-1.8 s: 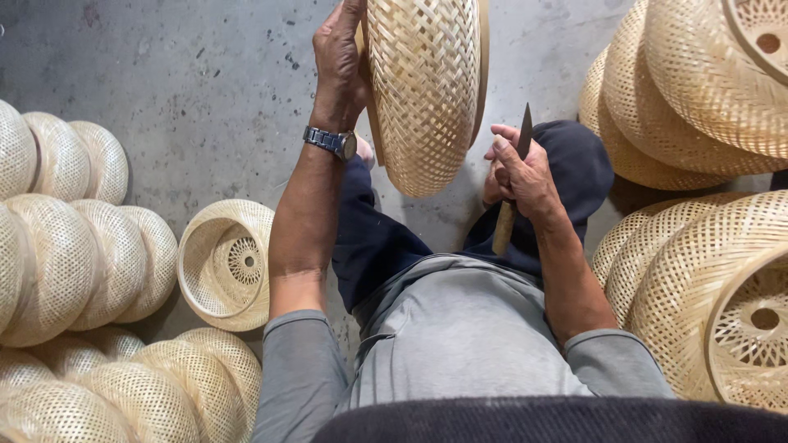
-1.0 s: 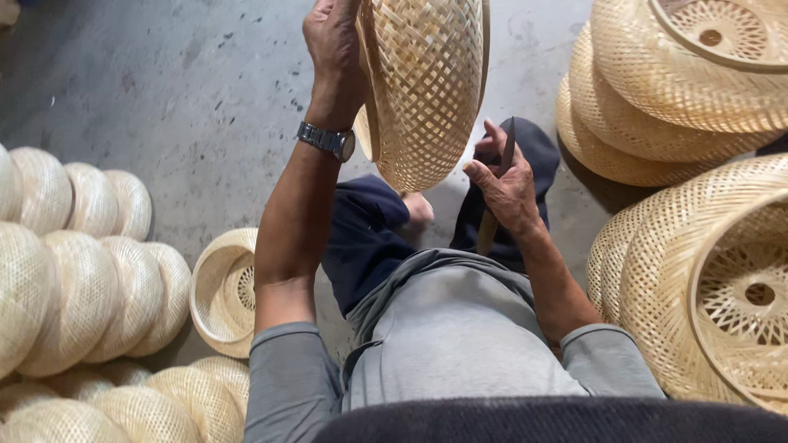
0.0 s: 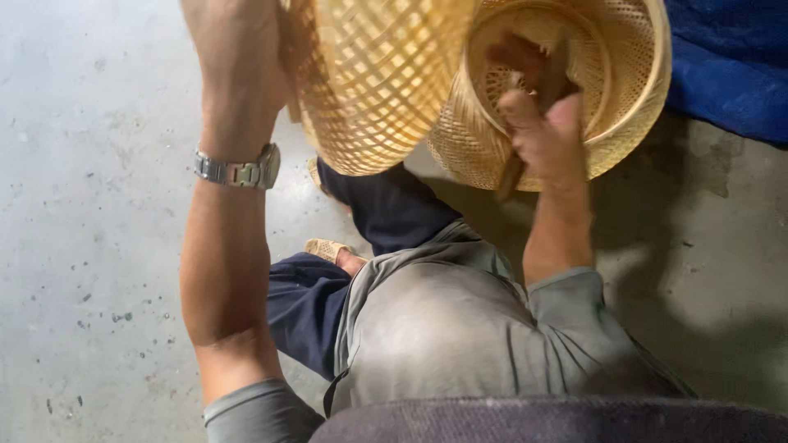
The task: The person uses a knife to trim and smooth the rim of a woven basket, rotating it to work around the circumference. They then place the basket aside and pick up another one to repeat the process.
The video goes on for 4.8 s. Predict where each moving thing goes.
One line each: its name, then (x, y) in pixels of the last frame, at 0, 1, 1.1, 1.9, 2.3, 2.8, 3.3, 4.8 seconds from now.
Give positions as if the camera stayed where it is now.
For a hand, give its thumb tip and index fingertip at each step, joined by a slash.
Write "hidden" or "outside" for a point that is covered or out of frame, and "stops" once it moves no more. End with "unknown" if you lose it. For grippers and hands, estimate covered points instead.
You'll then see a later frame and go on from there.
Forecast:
wooden-handled knife: (537, 113) (452, 151) (450, 185) (458, 160) (470, 174) (479, 150) (490, 139) (492, 149)
round woven bamboo basket: (376, 55) (178, 55) (170, 80) (189, 135) (167, 111) (143, 106) (113, 149) (109, 197)
left hand: outside (104, 137)/(122, 113) (96, 151)/(114, 124) (105, 161)/(116, 134) (128, 159)/(142, 165) (129, 162)/(138, 153) (54, 232)/(59, 203) (64, 292)/(66, 263)
right hand: (510, 96)/(505, 56) (426, 165)/(424, 154) (422, 148)/(420, 160) (448, 147)/(446, 154) (454, 166)/(457, 171) (470, 145)/(468, 151) (479, 138)/(480, 145) (481, 145)/(480, 150)

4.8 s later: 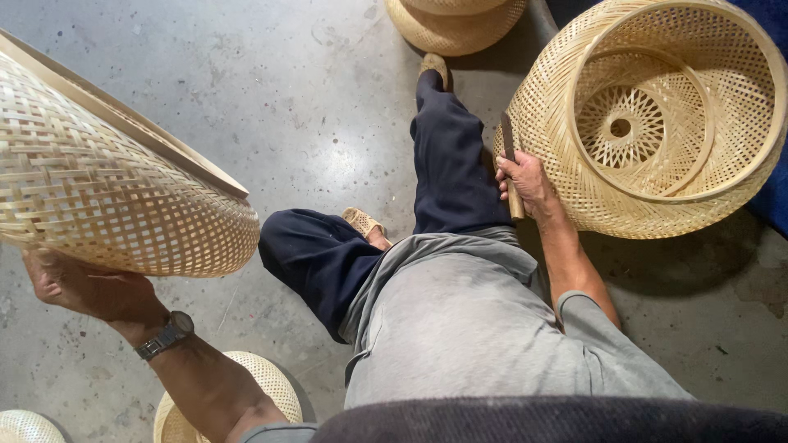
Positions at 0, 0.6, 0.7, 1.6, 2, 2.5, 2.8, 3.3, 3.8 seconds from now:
wooden-handled knife: (510, 165) (503, 135) (493, 131) (445, 141) (429, 137) (332, 53) (326, 68) (356, 109) (390, 100)
round woven bamboo basket: (111, 172) (113, 167) (112, 168) (113, 202) (105, 199) (212, 152) (317, 173) (320, 154) (388, 120)
left hand: (53, 262)/(63, 232) (54, 257)/(76, 226) (60, 260)/(70, 223) (92, 270)/(90, 247) (110, 276)/(111, 258) (196, 195)/(188, 182) (291, 168)/(291, 160) (333, 172)/(318, 163) (330, 156)/(318, 126)
right hand: (498, 159)/(497, 165) (491, 134)/(489, 130) (481, 131)/(478, 126) (430, 147)/(429, 141) (413, 150)/(415, 136) (316, 75)/(307, 54) (319, 89)/(324, 88) (355, 137)/(362, 132) (387, 119)/(398, 118)

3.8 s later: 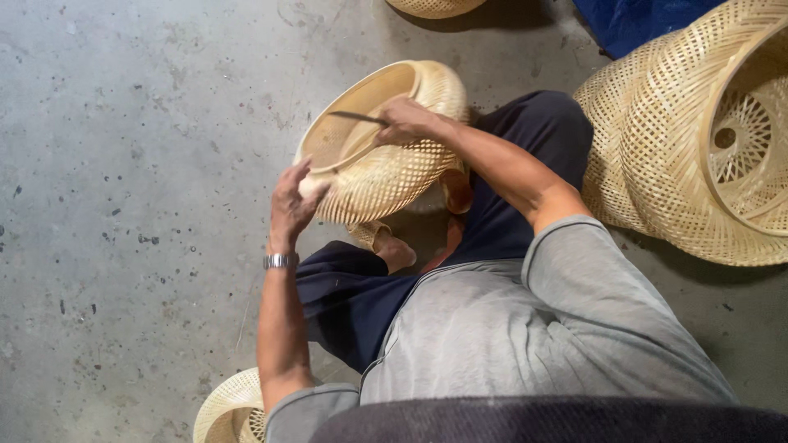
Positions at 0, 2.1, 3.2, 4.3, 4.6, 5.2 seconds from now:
wooden-handled knife: (379, 121) hidden (431, 83) (471, 127) (476, 136) (478, 131)
round woven bamboo basket: (382, 141) (503, 26) (434, 73) (458, 76) stops
left hand: (329, 188)/(312, 159) (301, 233)/(287, 222) (285, 240)/(271, 229) (271, 254)/(261, 242) (270, 254)/(260, 242) (273, 260)/(263, 247)
right hand: (379, 140)/(389, 137) outside (428, 95)/(433, 106) (452, 123)/(465, 129) (463, 139)/(476, 143) (467, 129)/(481, 126)

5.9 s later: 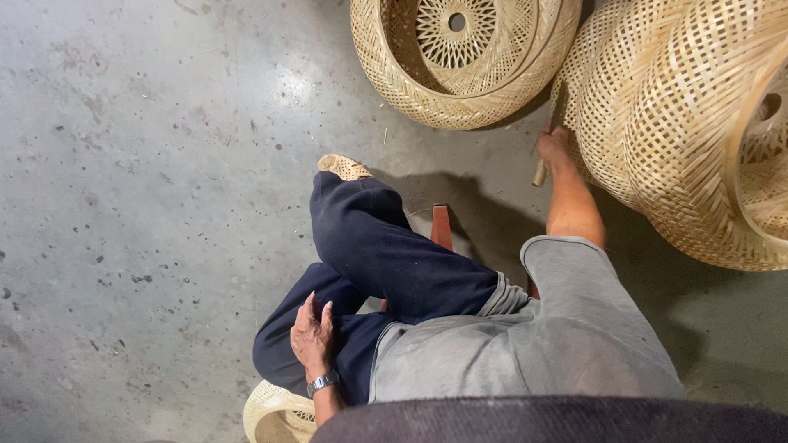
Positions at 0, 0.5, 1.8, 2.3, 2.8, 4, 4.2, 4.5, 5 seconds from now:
wooden-handled knife: (549, 135) (570, 157) (482, 89) (484, 114) (540, 152) (449, 262) (416, 297) (378, 294) (342, 292)
round woven bamboo basket: (465, 27) (465, 27) (499, 13) (497, 19) outside stops
round woven bamboo basket: (281, 416) (281, 416) (281, 416) (281, 416) (281, 416) (281, 416) (281, 416) (281, 416) outside
left hand: (328, 303)/(311, 292) (328, 308)/(312, 297) (334, 311)/(318, 300) (338, 312)/(321, 302) (324, 320)/(307, 311) (360, 435)/(366, 425) (350, 442)/(346, 432) outside (339, 434)/outside
right hand: (542, 122)/(544, 115) (562, 145)/(562, 133) (468, 93)/(486, 88) (479, 113)/(482, 92) (524, 149)/(534, 150) (440, 271)/(429, 256) (410, 307)/(404, 293) (382, 306)/(384, 294) (295, 288)/(296, 274)

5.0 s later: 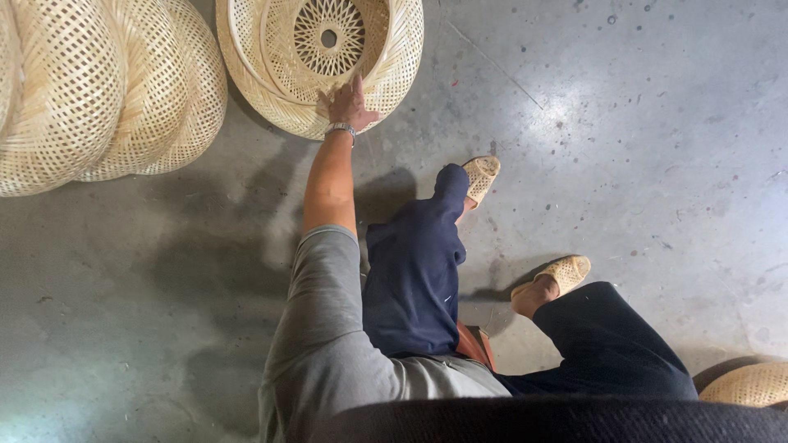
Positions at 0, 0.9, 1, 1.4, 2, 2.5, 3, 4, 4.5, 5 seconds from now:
wooden-handled knife: (657, 410) (754, 410) (751, 426) (701, 415) (773, 438) (738, 368) outside outside outside outside
round woven bamboo basket: (320, 49) (508, 89) (541, 96) (676, 214) (721, 233) (616, 176) (587, 202) (594, 220) stops
right hand: (710, 401)/(711, 396) (740, 412)/(737, 401) (744, 419)/(742, 401) (698, 400)/(687, 372) outside (759, 400)/(698, 322) outside outside (752, 440)/outside outside

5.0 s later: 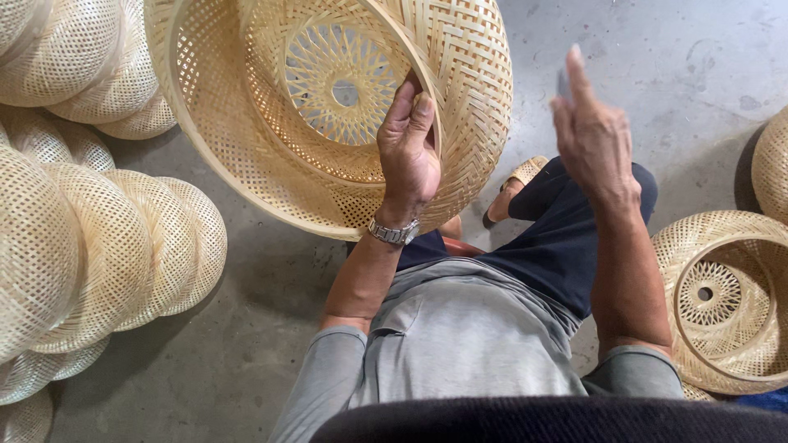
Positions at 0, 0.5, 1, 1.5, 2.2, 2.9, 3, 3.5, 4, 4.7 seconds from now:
wooden-handled knife: (566, 105) (536, 119) (534, 160) (537, 179) (504, 170) (503, 175) (502, 175) (519, 167) (507, 166) (506, 166)
round woven bamboo basket: (330, 101) (330, 94) (345, 89) (338, 91) (337, 84) (332, 80) (332, 79) (336, 83) stops
left hand: (424, 102)/(423, 67) (414, 100)/(414, 66) (336, 26)/(381, 7) outside outside outside outside (330, 4)/outside (345, 16)/outside (348, 14)/outside
right hand: (559, 98)/(572, 56) (502, 116)/(537, 62) (486, 141)/(533, 49) (513, 111)/(537, 74) (485, 144)/(486, 89) (484, 153)/(481, 93) (484, 154)/(480, 94) (495, 150)/(486, 95) (484, 147)/(484, 80) (485, 147)/(480, 81)

